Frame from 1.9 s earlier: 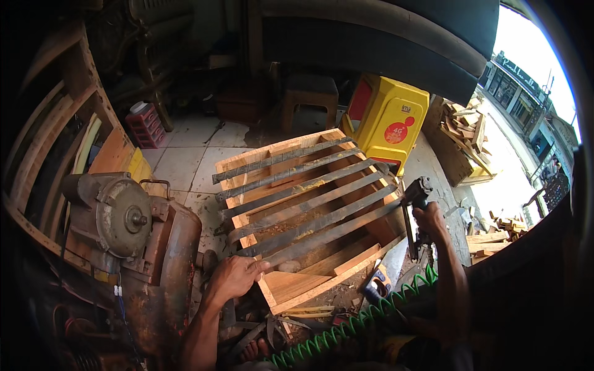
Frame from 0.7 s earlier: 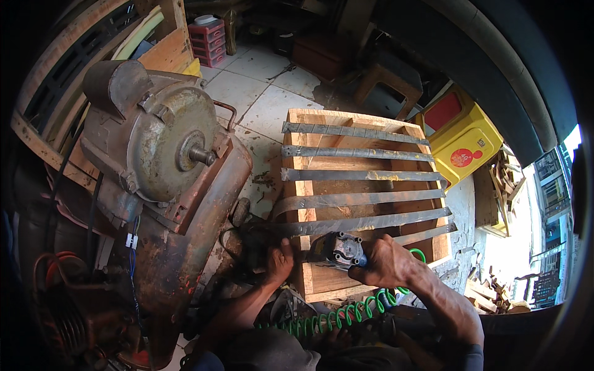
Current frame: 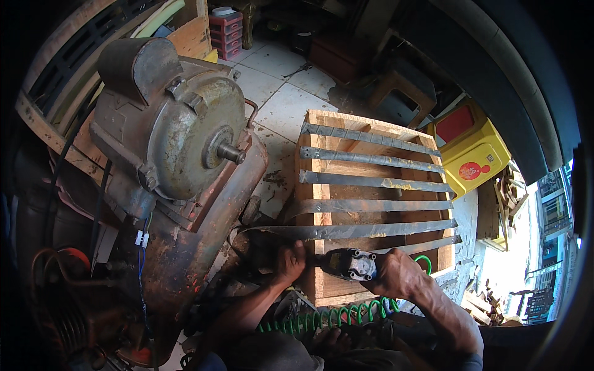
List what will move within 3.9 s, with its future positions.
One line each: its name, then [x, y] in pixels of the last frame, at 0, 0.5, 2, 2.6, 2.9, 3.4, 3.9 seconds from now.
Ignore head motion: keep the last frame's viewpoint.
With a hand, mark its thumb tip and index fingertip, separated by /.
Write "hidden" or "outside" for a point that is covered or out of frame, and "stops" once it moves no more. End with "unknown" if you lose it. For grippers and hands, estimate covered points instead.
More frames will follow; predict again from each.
pneumatic staple gun: [351, 264] [354, 265] [431, 322] [459, 264] stops
long gray rubber strap: [404, 249] [400, 251] [383, 247] stops
green coiled air hose: [336, 317] [325, 320] [349, 354] [373, 334] [374, 329] [374, 329] [369, 332]
left hand: [298, 248]/[295, 244] [306, 250]/[301, 242] [430, 265]/[425, 256] [422, 260]/[412, 256] [425, 262]/[414, 258] stops
right hand: [367, 279]/[373, 274] [367, 283]/[370, 272] [422, 329]/[418, 330] [454, 271]/[450, 277] stops

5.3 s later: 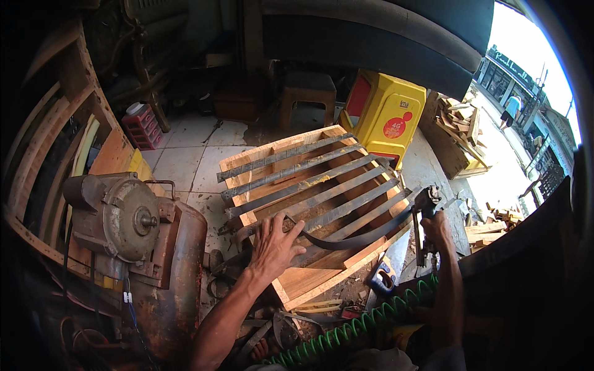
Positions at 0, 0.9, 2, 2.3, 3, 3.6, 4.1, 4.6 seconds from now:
pneumatic staple gun: [425, 211] [426, 219] [327, 287] [322, 287] [302, 295] [306, 295] [312, 292] [358, 321]
black rubber strap: [348, 244] [349, 257] [345, 258] [342, 260] stops
green coiled air hose: [357, 322] [354, 327] [306, 336] [298, 334] [280, 330] [278, 333] [275, 331] [289, 344]
left hand: [305, 242]/[294, 233] [290, 281]/[278, 285] [285, 284]/[283, 288] [273, 289]/[280, 298] [279, 295]/[284, 298] [274, 291]/[280, 301] [277, 290]/[282, 298] [271, 288]/[275, 302]
right hand: [425, 221]/[432, 226] [426, 234]/[430, 234] [334, 307]/[347, 297] [332, 308]/[343, 298] [318, 313]/[313, 290] [325, 310]/[318, 289] [332, 310]/[325, 291] [366, 335]/[365, 328]

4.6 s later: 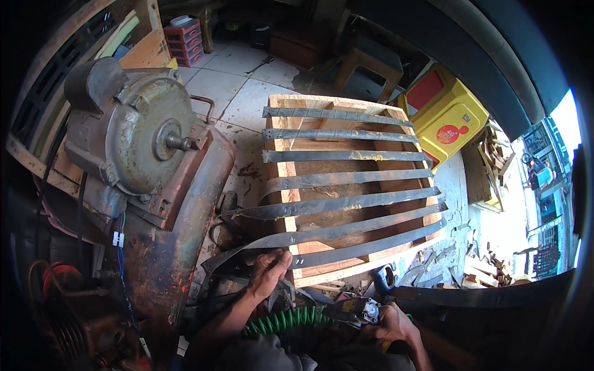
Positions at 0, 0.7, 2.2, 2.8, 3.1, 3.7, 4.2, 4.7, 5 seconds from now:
pneumatic staple gun: [360, 312] [295, 299] [332, 302] [354, 298] [382, 277] [375, 276] stops
wooden seat frame: [351, 185] [361, 189] [345, 166] [345, 166] [345, 166] [345, 166] [345, 166] [344, 156] [333, 155]
black rubber strap: [367, 249] [329, 203] stops
dark rubber strap: hidden hidden hidden [295, 273] [295, 273] [300, 285] [457, 297] [280, 194] [331, 184]
green coiled air hose: [290, 320] hidden [310, 324] [313, 323] [328, 326] [372, 331] stops
left hand: [287, 253]/[285, 269] [322, 272]/[316, 232] [270, 220]/[263, 205] [261, 219]/[233, 251] [258, 252]/[230, 282] [268, 315]/[245, 297] [505, 186]/[474, 197] [271, 191]/[256, 190] [306, 186]/[293, 181]
right hand: [365, 329]/[364, 320] [318, 322]/[310, 303] [379, 263]/[402, 250] [355, 316]/[368, 294] [362, 290]/[369, 274] [282, 270]/[279, 279] [377, 265]/[371, 250] [399, 173]/[404, 169] [388, 156]/[390, 163]

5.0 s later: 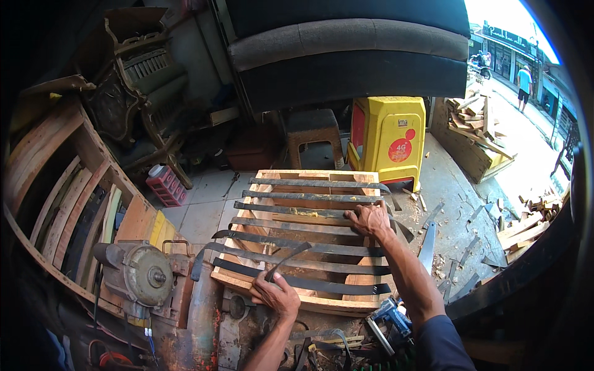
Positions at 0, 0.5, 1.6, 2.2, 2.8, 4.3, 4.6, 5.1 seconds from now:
wooden seat frame: [304, 237] [316, 234] [336, 243] stops
dark rubber strap: [276, 269] [252, 240] [292, 286] [299, 291] [330, 289] [364, 272] [390, 250] [389, 255]
left hand: [276, 274]/[266, 274] [259, 242]/[250, 237] [292, 283]/[280, 282] [285, 305]/[275, 297] [335, 282]/[318, 267] [352, 264]/[341, 250] [388, 251]/[379, 251] [384, 248]/[381, 254]
right hand: [348, 212]/[358, 214] [360, 230]/[368, 241] [320, 278]/[310, 268] [340, 284]/[343, 281] [358, 274]/[359, 272] [398, 236]/[401, 239] [404, 232]/[406, 232] [393, 247]/[395, 256]

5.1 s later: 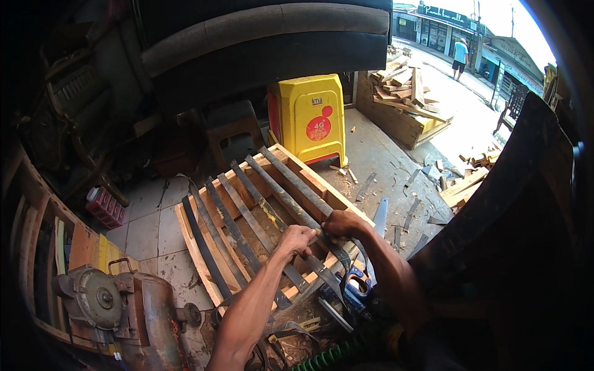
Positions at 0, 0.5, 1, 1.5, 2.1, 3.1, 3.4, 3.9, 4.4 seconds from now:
pneumatic staple gun: [342, 299] [342, 299] [342, 299] [339, 299] [343, 299] [374, 204] [371, 206] [367, 204] [373, 206]
dark rubber strap: [317, 235] [323, 238] [306, 262] [298, 266] [293, 268] [291, 270] [293, 270] [288, 275] [289, 276]
green coiled air hose: [323, 358] [323, 358] [323, 358] hidden hidden [326, 327] [345, 323] [339, 320] [343, 327]
left hand: [314, 229]/[314, 235] [318, 244]/[309, 231] [362, 250]/[351, 222] [352, 229]/[352, 219] [349, 226]/[353, 218] [346, 229]/[351, 221] [348, 232]/[354, 225] [347, 231]/[350, 227] [351, 230]/[355, 223]
right hand: [323, 226]/[329, 234] [355, 206]/[359, 205] [365, 218]/[369, 210] [335, 316]/[334, 301] [350, 297]/[352, 293] [374, 219]/[379, 222] [371, 217]/[378, 224] [371, 213]/[379, 222] [375, 219]/[383, 227]

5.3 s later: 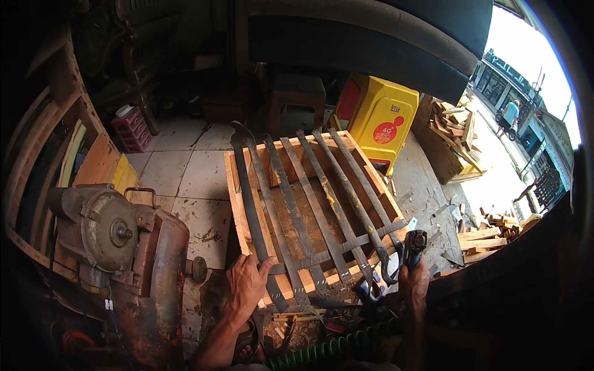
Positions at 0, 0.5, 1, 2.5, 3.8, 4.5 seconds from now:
pneumatic staple gun: [413, 252] [413, 258] [422, 263] [293, 277] [325, 341] [324, 329]
dark rubber strap: [329, 253] [326, 258] [333, 276] [353, 254] [330, 253] [330, 253]
green coiled air hose: [334, 348] [335, 345] [330, 343] [267, 328] [282, 363] [284, 361]
left hand: [273, 260]/[255, 269] [231, 259]/[233, 283] [236, 276]/[241, 288] [253, 263]/[260, 276] [234, 254]/[229, 248] [252, 246]/[245, 235]
right hand: [405, 267]/[413, 260] [405, 274]/[414, 264] [415, 279]/[420, 274] [297, 296]/[304, 286] [330, 354]/[333, 346] [326, 339]/[332, 322]

